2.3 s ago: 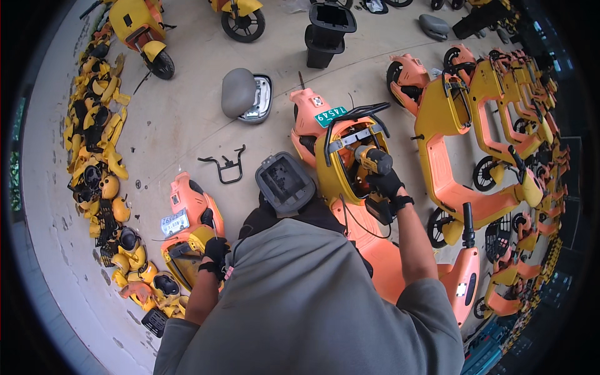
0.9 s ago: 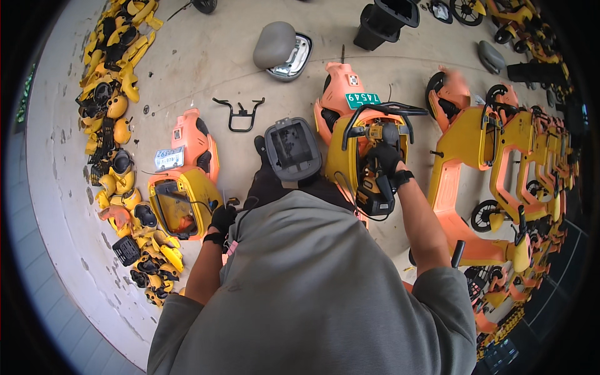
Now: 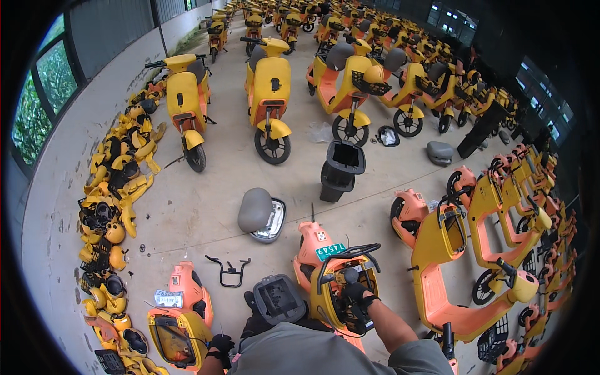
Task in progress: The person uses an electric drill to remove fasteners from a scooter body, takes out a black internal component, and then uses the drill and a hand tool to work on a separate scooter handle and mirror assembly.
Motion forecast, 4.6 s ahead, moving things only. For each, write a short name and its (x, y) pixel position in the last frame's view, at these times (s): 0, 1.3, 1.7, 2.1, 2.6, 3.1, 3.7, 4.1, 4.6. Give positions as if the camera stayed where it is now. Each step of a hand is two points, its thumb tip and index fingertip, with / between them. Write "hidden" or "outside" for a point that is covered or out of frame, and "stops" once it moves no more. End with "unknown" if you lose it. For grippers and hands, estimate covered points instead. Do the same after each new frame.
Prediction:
yellow and black cordless drill: (352, 284) (356, 288) (356, 288) (362, 295) (369, 339) (368, 343) (367, 321) (358, 297) (353, 287)
blue-handled scissors: hidden (216, 332) (217, 321) (247, 295) (338, 282) (340, 282) (270, 296) (214, 327) hidden
left hand: (233, 346)/(232, 344) (227, 341)/(225, 339) (228, 331)/(225, 330) (251, 299)/(248, 303) (329, 283)/(334, 279) (329, 281)/(333, 278) (269, 303)/(267, 300) (222, 330)/(223, 332) (229, 356)/(229, 360)
right hand: (341, 292)/(341, 293) (346, 298)/(344, 296) (346, 295)/(345, 293) (352, 302)/(352, 296) (356, 346)/(360, 336) (355, 350)/(360, 343) (358, 328)/(359, 321) (351, 307)/(349, 296) (346, 295)/(344, 293)

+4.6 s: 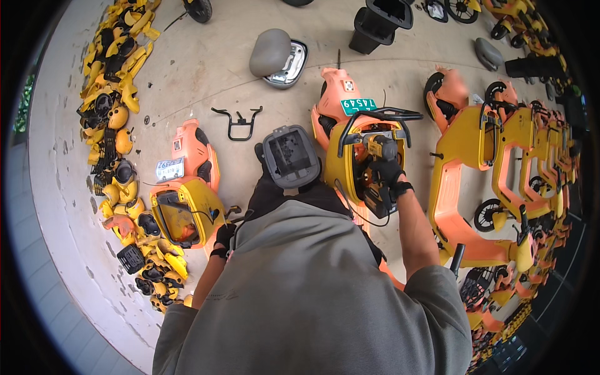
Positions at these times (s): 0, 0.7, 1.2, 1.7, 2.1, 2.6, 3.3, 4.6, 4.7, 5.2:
yellow and black cordless drill: (381, 157) (384, 149) (386, 152) (386, 156) (388, 171) (387, 228) (395, 223) (411, 151) (412, 153) (413, 155)
blue-handled scissors: hidden hidden hidden hidden (239, 166) (363, 143) (290, 155) (211, 214) (213, 212) (214, 206)
left hand: (234, 226)/(234, 230) (232, 214)/(233, 215) (232, 211)/(236, 212) (227, 206)/(229, 211) (242, 169)/(242, 169) (356, 147)/(357, 140) (291, 164)/(288, 160) (220, 217)/(219, 213) (222, 218)/(221, 214) (223, 211)/(222, 214)
right hand: (371, 166)/(369, 162) (372, 160)/(372, 160) (376, 161)/(377, 160) (375, 164)/(374, 163) (377, 178)/(377, 172) (373, 232)/(378, 222) (381, 229)/(385, 224) (403, 155)/(402, 155) (403, 156)/(402, 157) (404, 158)/(402, 160)

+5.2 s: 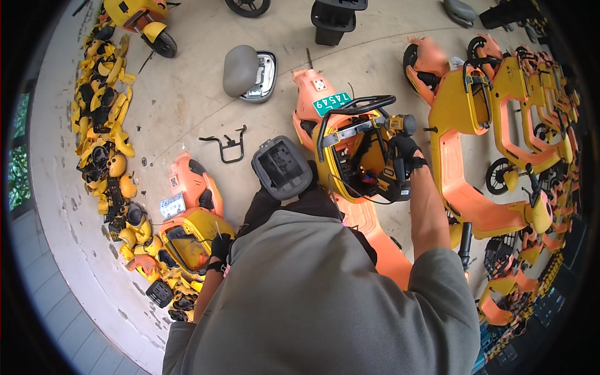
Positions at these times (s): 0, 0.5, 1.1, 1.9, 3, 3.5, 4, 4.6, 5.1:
yellow and black cordless drill: (399, 138) (405, 144) (401, 231) (386, 255) (397, 182) (396, 137) (396, 134) (397, 131) (402, 136)
blue-handled scissors: (219, 232) (217, 223) (377, 133) (376, 164) (225, 185) (220, 244) (220, 238) (222, 233) (218, 231)
left hand: (229, 235)/(229, 237) (227, 228)/(226, 230) (373, 137)/(374, 132) (369, 164)/(371, 159) (235, 202)/(232, 198) (226, 252)/(226, 253) (229, 241)/(227, 236) (231, 238)/(230, 241) (228, 236)/(229, 235)
right hand: (391, 143)/(389, 146) (395, 148)/(394, 148) (385, 233)/(392, 223) (372, 254)/(378, 246) (383, 188)/(383, 181) (387, 141)/(386, 143) (386, 139)/(386, 141) (388, 134)/(388, 138) (394, 140)/(394, 144)

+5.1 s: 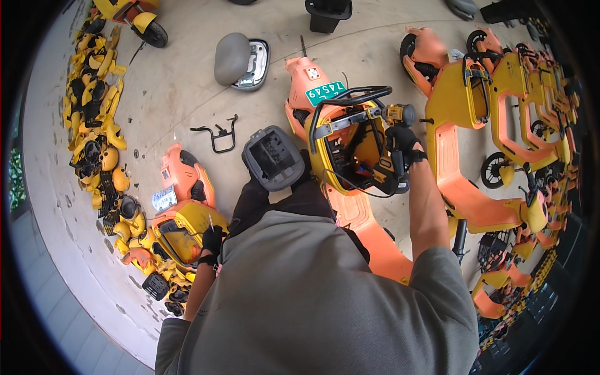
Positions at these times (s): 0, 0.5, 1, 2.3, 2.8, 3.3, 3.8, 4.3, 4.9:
yellow and black cordless drill: (397, 128) (402, 167) (375, 213) (371, 210) (350, 221) (331, 239) (321, 240) (324, 232) (308, 230)
black tubular scooter grab rail: (349, 97) (349, 97) (349, 97) (171, 170) (126, 142) (193, 134) (211, 143) (217, 130) (202, 113)
blue-handled scissors: (211, 223) (211, 189) (298, 109) (146, 150) (94, 138) (183, 145) (206, 148) (214, 139) (231, 154)
left hand: (220, 228)/(221, 227) (219, 194)/(220, 194) (306, 112)/(303, 110) (151, 144)/(153, 149) (99, 119)/(108, 122) (180, 128)/(181, 132) (205, 141)/(207, 141) (208, 132)/(210, 130) (227, 156)/(226, 160)
right hand: (388, 132)/(389, 136) (390, 171)/(389, 165) (362, 219)/(364, 212) (352, 217)/(355, 208) (329, 228)/(335, 218) (313, 244)/(319, 235) (304, 247)/(311, 240) (307, 238)/(314, 231) (292, 238)/(296, 228)

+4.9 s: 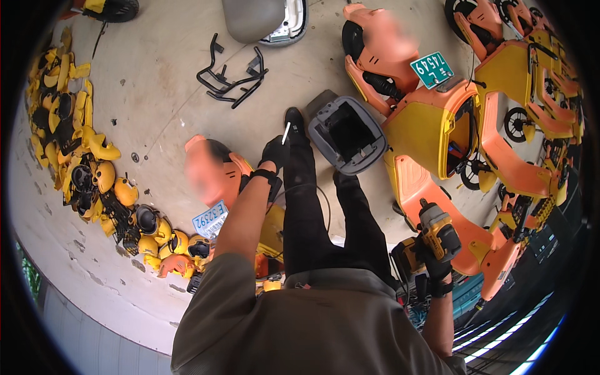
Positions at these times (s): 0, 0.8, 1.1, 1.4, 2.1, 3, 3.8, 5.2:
yellow and black cordless drill: (435, 236) (419, 241) (415, 232) (418, 230) (415, 235) (480, 289) (486, 303) (481, 311)
blue-handled scissors: (285, 137) hidden hidden hidden (345, 146) (476, 280) (506, 321) (494, 329)
left hand: (281, 141)/(279, 145) (330, 121)/(329, 124) (327, 119)/(325, 122) (327, 119)/(325, 122) (355, 136)/(358, 141) (488, 282)/(500, 253) (509, 318)/(507, 309) (491, 333)/(493, 321)
right hand: (419, 245)/(420, 234) (409, 245)/(408, 239) (410, 234)/(409, 229) (409, 230)/(408, 225) (408, 237)/(408, 227) (476, 290)/(486, 277) (478, 301)/(490, 298) (469, 308)/(484, 307)

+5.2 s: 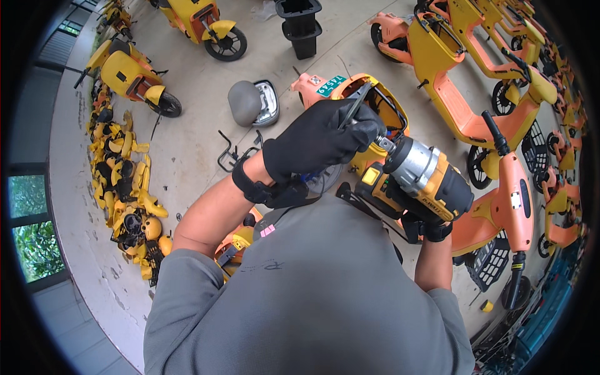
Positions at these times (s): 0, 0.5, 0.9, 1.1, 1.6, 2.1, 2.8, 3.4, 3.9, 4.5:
yellow and black cordless drill: (424, 180) (411, 173) (383, 181) (371, 190) (355, 193) (360, 191) (347, 185) (361, 191) (391, 192) (393, 187)
blue-handled scissors: (347, 118) (329, 121) (306, 141) (300, 146) (297, 149) (297, 149) (282, 153) (311, 144) (330, 147) (327, 144)
left hand: (371, 133)/(376, 132) (361, 128)/(370, 121) (338, 155)/(344, 143) (328, 165)/(335, 151) (322, 163)/(328, 153) (326, 158)/(326, 136) (302, 151)/(308, 153) (329, 146)/(334, 154) (353, 145)/(361, 156) (344, 146)/(355, 155)
right hand: (394, 181)/(400, 158) (381, 176)/(382, 152) (366, 186)/(358, 167) (356, 195)/(349, 176) (336, 199)/(328, 177) (347, 200)/(339, 179) (350, 198)/(343, 176) (360, 204)/(357, 185) (389, 198)/(392, 178) (378, 191)/(380, 173)

